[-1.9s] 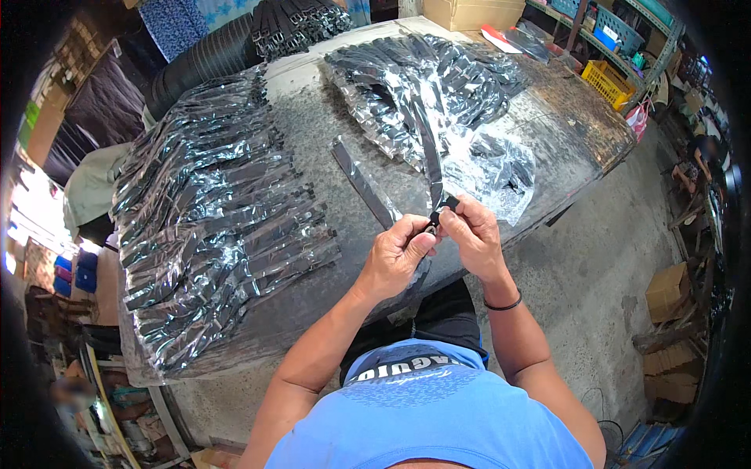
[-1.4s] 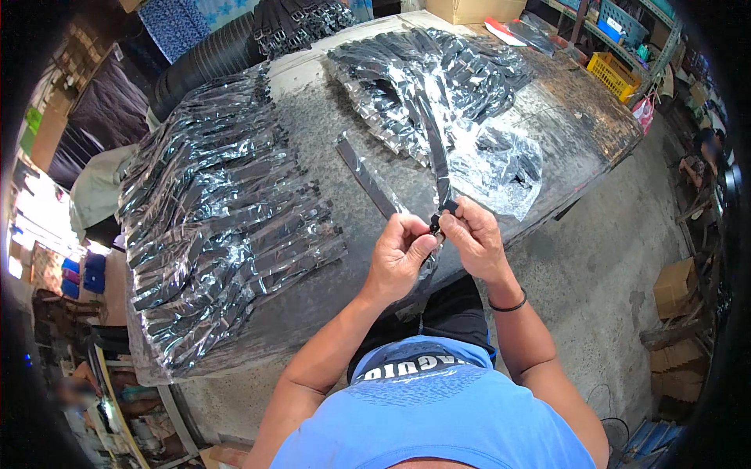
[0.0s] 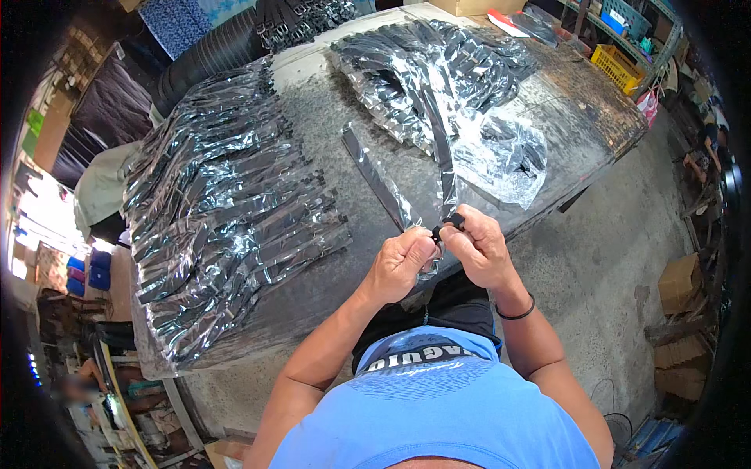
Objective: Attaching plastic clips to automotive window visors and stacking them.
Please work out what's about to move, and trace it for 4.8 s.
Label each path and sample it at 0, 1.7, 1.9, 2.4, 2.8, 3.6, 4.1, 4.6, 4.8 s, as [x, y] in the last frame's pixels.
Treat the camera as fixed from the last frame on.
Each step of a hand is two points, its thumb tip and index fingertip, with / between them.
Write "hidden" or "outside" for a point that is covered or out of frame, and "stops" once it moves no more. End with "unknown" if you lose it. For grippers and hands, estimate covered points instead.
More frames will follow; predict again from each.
small black plastic clip: [451, 223] [450, 216] [445, 225] [445, 232] [444, 238] [434, 243] [436, 235] [442, 217] [441, 217]
left hand: [432, 242]/[434, 255] [441, 272]/[439, 246] [437, 259]/[430, 245] [431, 261]/[418, 248] [428, 256]/[421, 250] [420, 261]/[419, 260] [424, 246]/[428, 246] [420, 236]/[423, 232] [420, 238]/[423, 234]
right hand: [445, 233]/[451, 234] [447, 222]/[447, 236] [442, 231]/[446, 237] [440, 239]/[442, 245] [440, 246]/[443, 250] [429, 254]/[443, 254] [436, 239]/[448, 241] [438, 221]/[448, 224] [438, 223]/[448, 225]

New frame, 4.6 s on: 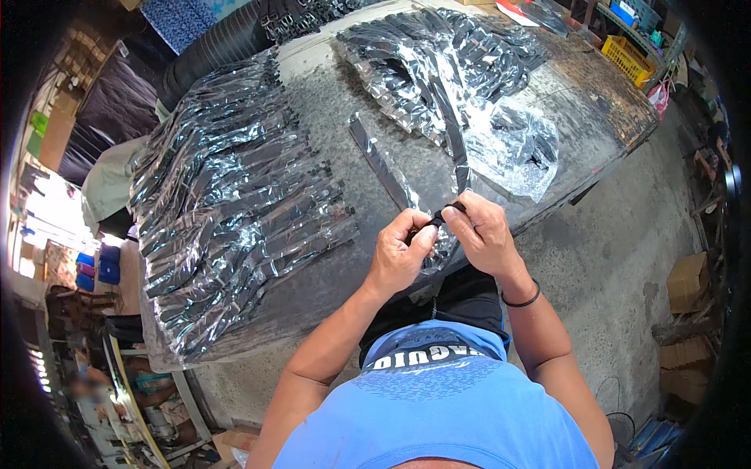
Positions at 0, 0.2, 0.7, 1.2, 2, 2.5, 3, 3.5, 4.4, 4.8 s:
small black plastic clip: [451, 210] [450, 210] [456, 203] [455, 202] [454, 211] [451, 222] [465, 204] [468, 216] [468, 214] [480, 190]
left hand: [428, 229]/[431, 226] [428, 231]/[431, 227] [431, 228]/[425, 209] [433, 229]/[427, 210] [437, 233]/[439, 229] [436, 243]/[436, 239] [444, 240]/[437, 219] [442, 245]/[439, 229] [437, 233]/[432, 214] [439, 238]/[434, 195]
right hand: [446, 214]/[457, 217] [446, 217]/[457, 219] [452, 202]/[459, 221] [454, 204]/[460, 210] [451, 216]/[466, 218] [447, 227]/[460, 229] [460, 204]/[468, 220] [463, 216]/[467, 231] [461, 219]/[471, 225] [477, 189]/[484, 195]

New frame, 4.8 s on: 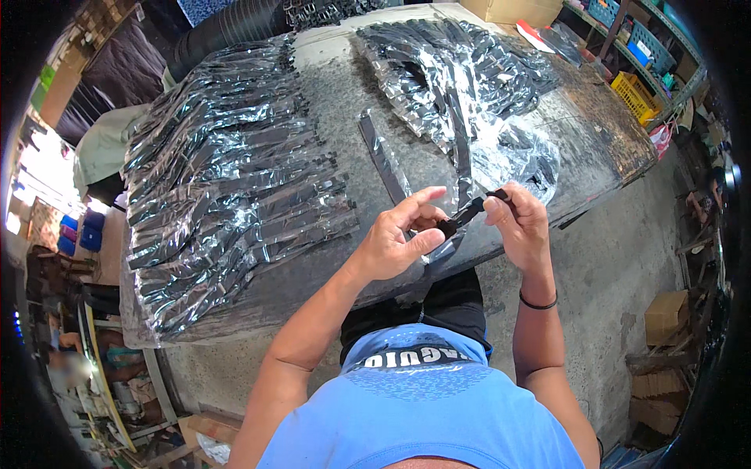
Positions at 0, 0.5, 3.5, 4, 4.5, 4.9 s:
black strip in clear plastic sleeve: [464, 185] [467, 155] [624, 234] [407, 203] [186, 186] hidden
small black plastic clip: [488, 199] [516, 147] hidden [597, 100] [302, 131] hidden
left hand: [446, 240]/[443, 199] [484, 202]/[489, 194] [492, 329]/[503, 320] [308, 305]/[309, 295] [113, 203]/[98, 190] [263, 270]/[236, 259]
right hand: [486, 198]/[491, 205] [516, 151]/[530, 155] unknown

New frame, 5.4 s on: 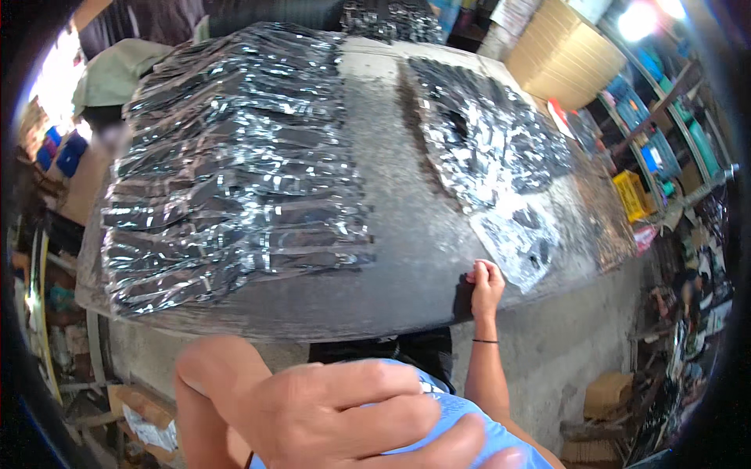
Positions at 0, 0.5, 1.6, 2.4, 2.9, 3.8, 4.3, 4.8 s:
black strip in clear plastic sleeve: hidden hidden [512, 152] [466, 257] [448, 201] [455, 257] [427, 232] [426, 236]
left hand: [467, 451]/[491, 442] [442, 403]/[442, 397] [405, 301]/[400, 298] [410, 302]/[428, 279] [439, 126]/[426, 125] [465, 222]/[450, 217] [438, 185]/[425, 158] [440, 195]/[427, 180]
right hand: [480, 263]/[476, 261] [479, 247]/[474, 245] [516, 164]/[520, 163] [447, 313]/[447, 309] [536, 256]/[539, 250] [503, 279]/[502, 269] [423, 247]/[417, 249] [423, 253]/[418, 257]

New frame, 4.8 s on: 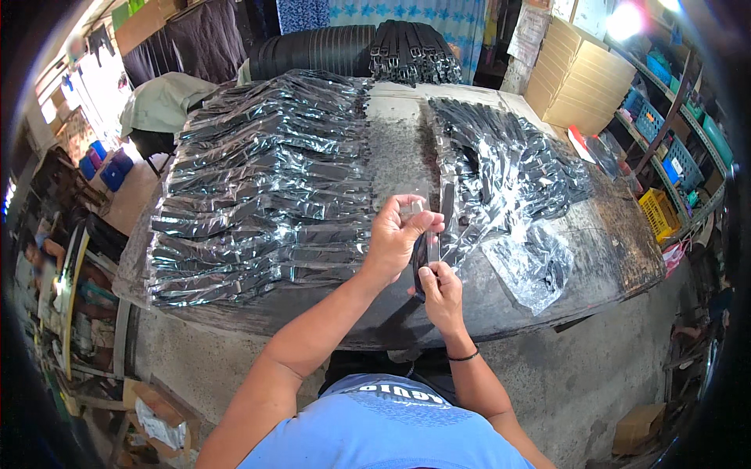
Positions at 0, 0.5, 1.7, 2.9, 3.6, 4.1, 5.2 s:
black strip in clear plastic sleeve: [422, 252] [427, 238] [458, 253] [455, 267] [463, 264] [461, 267] [457, 274]
small black plastic clip: hidden hidden [472, 236] [475, 269] [473, 298] [489, 279] [474, 289]
left hand: [427, 212]/[420, 201] [437, 249]/[435, 249] [462, 255]/[468, 255] [462, 280]/[472, 256] [468, 306]/[467, 305] [459, 303]/[461, 300] [449, 303]/[453, 307]
right hand: [422, 269]/[420, 274] [425, 270]/[426, 264] [472, 232]/[473, 231] [490, 277]/[491, 271] [483, 273]/[467, 293] [485, 277]/[486, 293] [468, 290]/[472, 306]

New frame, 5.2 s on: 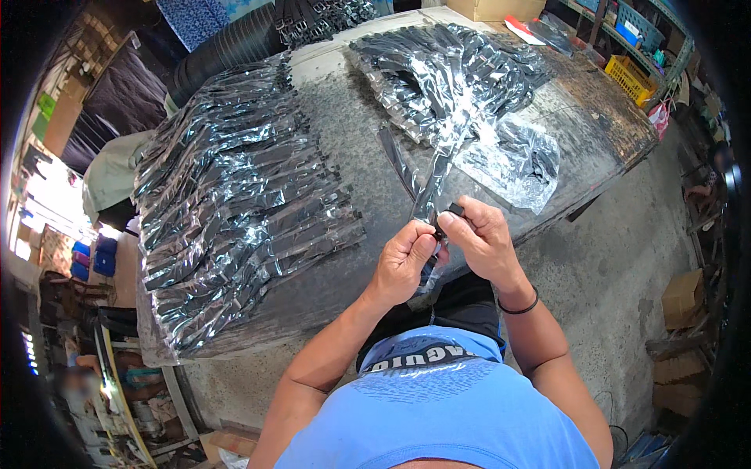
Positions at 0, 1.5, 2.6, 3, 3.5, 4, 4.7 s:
black strip in clear plastic sleeve: [427, 204] [428, 195] [426, 192] [424, 195] [422, 200] [418, 197] [436, 178]
small black plastic clip: [451, 213] [461, 217] [462, 211] [459, 204] [471, 215] [472, 217] [453, 182]
left hand: [430, 238]/[439, 240] [435, 230]/[431, 213] [440, 236]/[429, 207] [435, 229]/[430, 214] [443, 240]/[438, 220] [439, 235]/[437, 219] [450, 211]/[451, 214]
right hand: [444, 217]/[457, 232] [456, 212]/[453, 233] [460, 206]/[454, 232] [451, 203]/[457, 231] [460, 216]/[470, 234] [461, 221]/[469, 229] [448, 186]/[458, 180]

